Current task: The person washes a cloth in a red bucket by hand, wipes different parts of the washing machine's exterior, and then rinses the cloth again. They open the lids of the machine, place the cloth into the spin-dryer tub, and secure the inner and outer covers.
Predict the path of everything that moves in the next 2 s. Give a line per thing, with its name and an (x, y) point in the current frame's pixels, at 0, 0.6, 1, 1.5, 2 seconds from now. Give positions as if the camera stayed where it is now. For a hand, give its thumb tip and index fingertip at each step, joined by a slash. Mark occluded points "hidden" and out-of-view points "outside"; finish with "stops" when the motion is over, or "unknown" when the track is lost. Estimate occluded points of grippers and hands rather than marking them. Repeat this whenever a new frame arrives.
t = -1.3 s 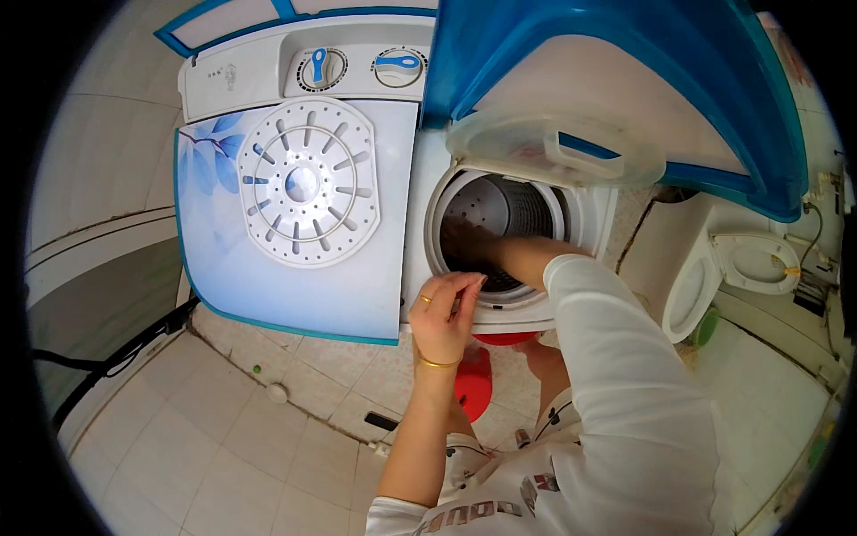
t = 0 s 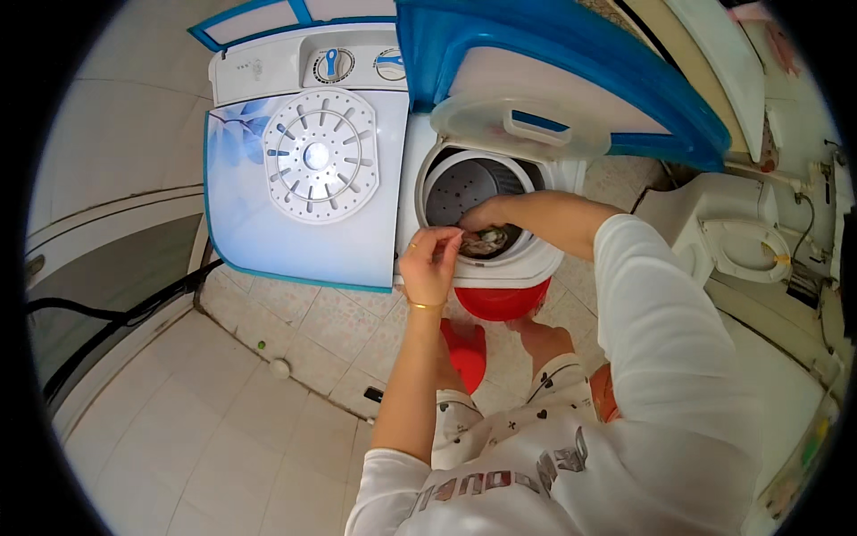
multicolored cloth: (485, 240) (515, 219) (680, 325) (767, 380) (773, 398)
left hand: (460, 231)/(456, 229) (456, 263)/(447, 259) (657, 364)/(653, 324) (774, 389)/(775, 375) (818, 415)/(820, 404)
right hand: (472, 235)/(465, 232) (516, 191)/(485, 208) (699, 291)/(678, 286) (778, 368)/(779, 358) (779, 391)/(785, 383)

